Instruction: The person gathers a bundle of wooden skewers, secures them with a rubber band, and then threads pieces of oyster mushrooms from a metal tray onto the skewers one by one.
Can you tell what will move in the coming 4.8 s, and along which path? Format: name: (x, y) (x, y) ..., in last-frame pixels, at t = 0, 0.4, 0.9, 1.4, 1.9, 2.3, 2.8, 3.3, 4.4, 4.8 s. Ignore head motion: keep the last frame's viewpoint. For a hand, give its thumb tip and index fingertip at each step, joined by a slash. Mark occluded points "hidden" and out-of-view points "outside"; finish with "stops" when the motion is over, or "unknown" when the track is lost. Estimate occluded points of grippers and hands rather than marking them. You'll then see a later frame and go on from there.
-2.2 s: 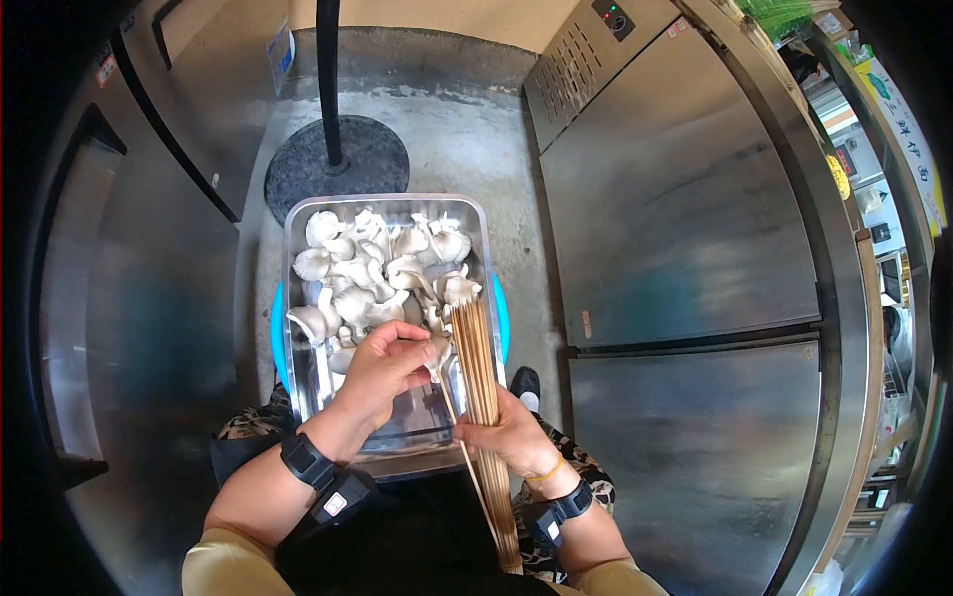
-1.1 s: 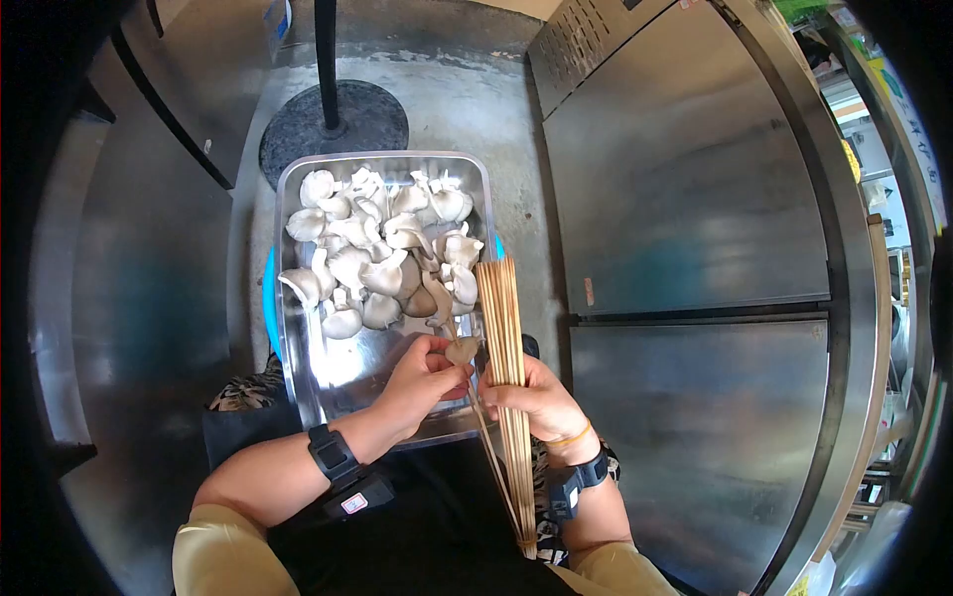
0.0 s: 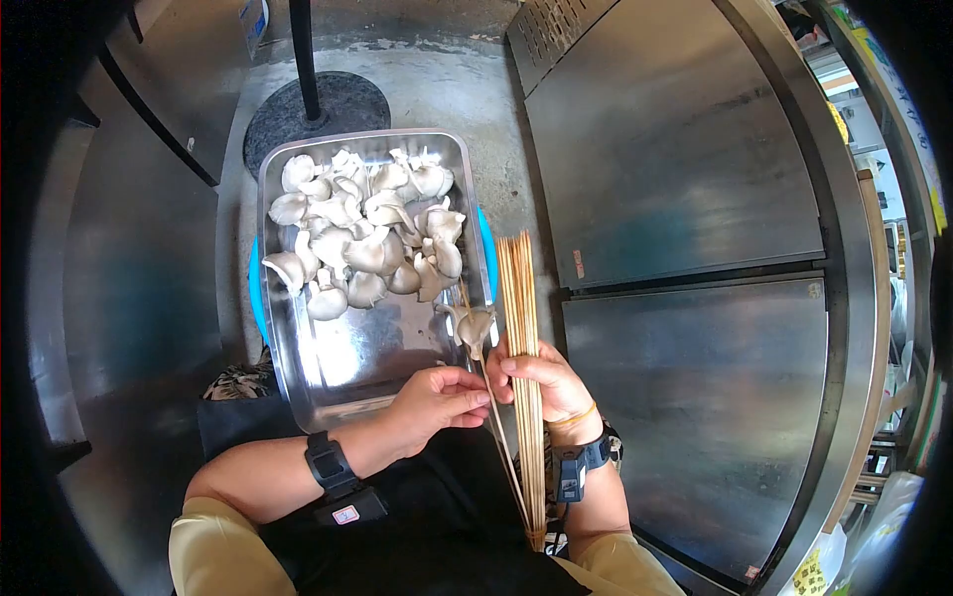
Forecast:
bundle of wooden skewers: (526, 384) (528, 394) (535, 392) (525, 389) (524, 393) (519, 392) (488, 391) (489, 382) (487, 385) (479, 383)
single wooden skewer: (496, 417) (493, 427) (497, 427) (482, 420) (497, 417) (495, 415) (473, 409) (473, 391) (466, 398) (458, 395)
small grey-brown oyster mushroom: (475, 326) (465, 334) (463, 328) (444, 329) (465, 328) (463, 326) (439, 336) (440, 326) (430, 326) (422, 322)
grey-capped oyster mushroom: (404, 277) (404, 277) (404, 277) (404, 277) (404, 277) (403, 263) (402, 245) (405, 226) (405, 232) (387, 222)
left hand: (486, 393)/(487, 391) (495, 412)/(493, 417) (494, 398)/(489, 408) (480, 399)/(473, 409) (467, 378)/(442, 391) (420, 291)/(423, 275) (377, 246)/(384, 222) (392, 252)/(394, 243) (386, 253)/(391, 234) (376, 236)/(385, 228)
right hand: (508, 364)/(507, 362) (510, 374)/(509, 374) (514, 383)/(517, 383) (508, 373)/(497, 374) (501, 375)/(498, 381) (499, 378)/(492, 374) (466, 377)/(449, 355) (463, 367)/(456, 351) (455, 373)/(444, 344) (443, 374)/(449, 353)

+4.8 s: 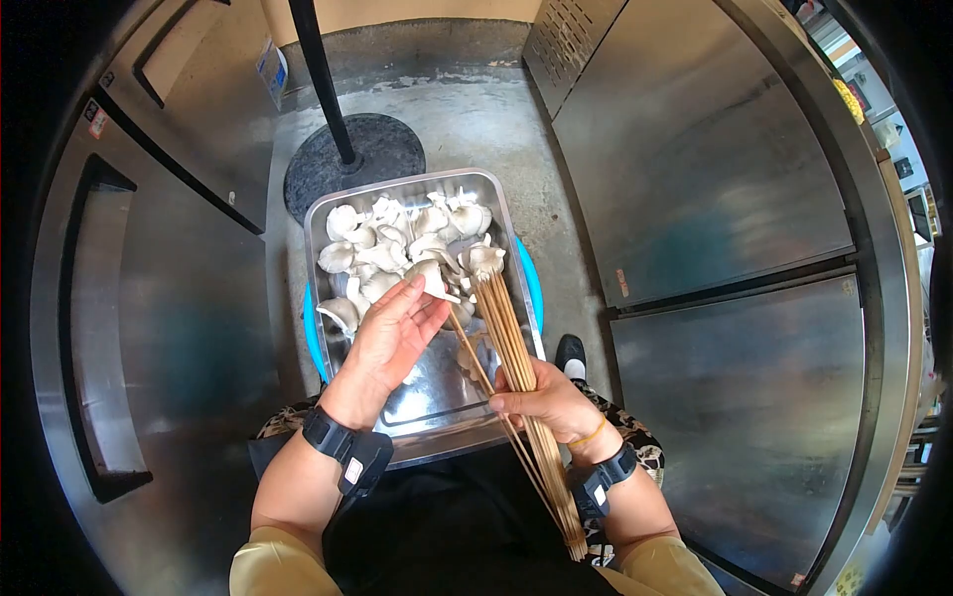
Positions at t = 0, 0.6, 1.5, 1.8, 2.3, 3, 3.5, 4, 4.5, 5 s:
bundle of wooden skewers: (526, 411) (526, 410) (522, 409) (523, 408) (531, 408) (552, 428) (548, 467) (551, 490) (544, 477) (539, 469)
single wooden skewer: (506, 423) (505, 425) (502, 421) (505, 421) (514, 426) (533, 450) (527, 482) (528, 504) (524, 493) (523, 475)
small grey-brown oyster mushroom: (471, 358) (470, 360) (468, 353) (471, 354) (485, 364) (503, 377) (499, 404) (510, 438) (507, 423) hidden
grey-capped oyster mushroom: (429, 279) (433, 287) (437, 287) (444, 296) (478, 336) (499, 359) (496, 394) (511, 435) (506, 419) (511, 404)
left hand: (421, 282)/(429, 274) (423, 278)/(426, 284) (424, 278)/(426, 268) (430, 284)/(434, 275) (469, 320)/(473, 315) (491, 347)/(486, 340) (523, 472)/(528, 476) (526, 482)/(541, 488) (520, 487)/(528, 486) (359, 347)/(353, 339)
right hand: (492, 404)/(497, 384) (486, 406)/(495, 385) (483, 397)/(492, 382) (485, 396)/(495, 381) (492, 396)/(502, 380) (528, 410)/(526, 404) (525, 423)/(523, 427) (534, 443)/(533, 443) (525, 429)/(526, 442) (521, 432)/(509, 418)

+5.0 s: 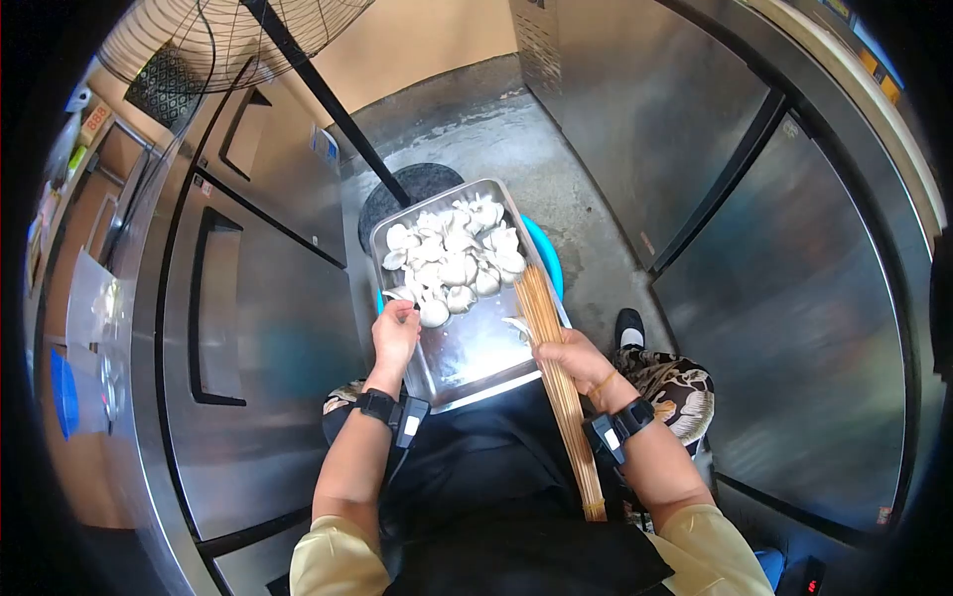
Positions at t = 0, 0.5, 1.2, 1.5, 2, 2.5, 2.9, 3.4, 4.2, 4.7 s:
grey-capped oyster mushroom: (518, 325) (520, 326) (512, 333) (508, 333) (503, 338) (499, 338) (496, 337) (498, 338) hidden hidden
curved white oyster mushroom: (401, 297) (401, 293) (411, 298) (442, 300) (460, 293) (459, 297) (457, 299) (461, 310) (497, 345) (500, 337)
left hand: (411, 310)/(407, 306) (403, 295)/(394, 284) (413, 294)/(401, 277) (434, 289)/(432, 285) (458, 276)/(452, 276) (455, 281)/(449, 279) (451, 283)/(445, 282) (456, 294)/(451, 293) (495, 329)/(491, 328) (484, 315)/(477, 316)
right hand: (536, 353)/(528, 345) (527, 354)/(530, 347) (523, 360)/(522, 354) (519, 364)/(522, 356) (514, 373)/(520, 363) (511, 373)/(518, 365) (507, 374)/(513, 362) (508, 375)/(511, 362) (518, 366)/(512, 352) (524, 363)/(524, 362)

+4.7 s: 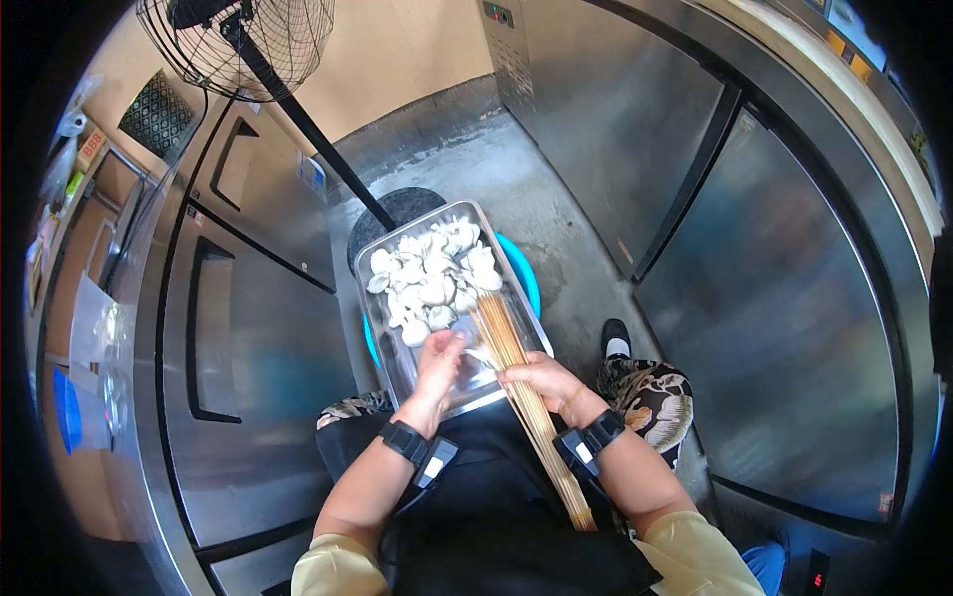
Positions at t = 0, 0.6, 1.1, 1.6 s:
single wooden skewer: (520, 416) (507, 394) (507, 409) (508, 422)
pale round oyster mushroom: (377, 283) (387, 282) (398, 281) (417, 323)
left hand: (461, 332)/(456, 333) (413, 252)/(392, 254) (395, 285)/(391, 267) (400, 318)/(397, 307)
right hand: (500, 376)/(500, 375) (491, 377)/(495, 372) (485, 382)/(489, 374) (481, 389)/(486, 379)

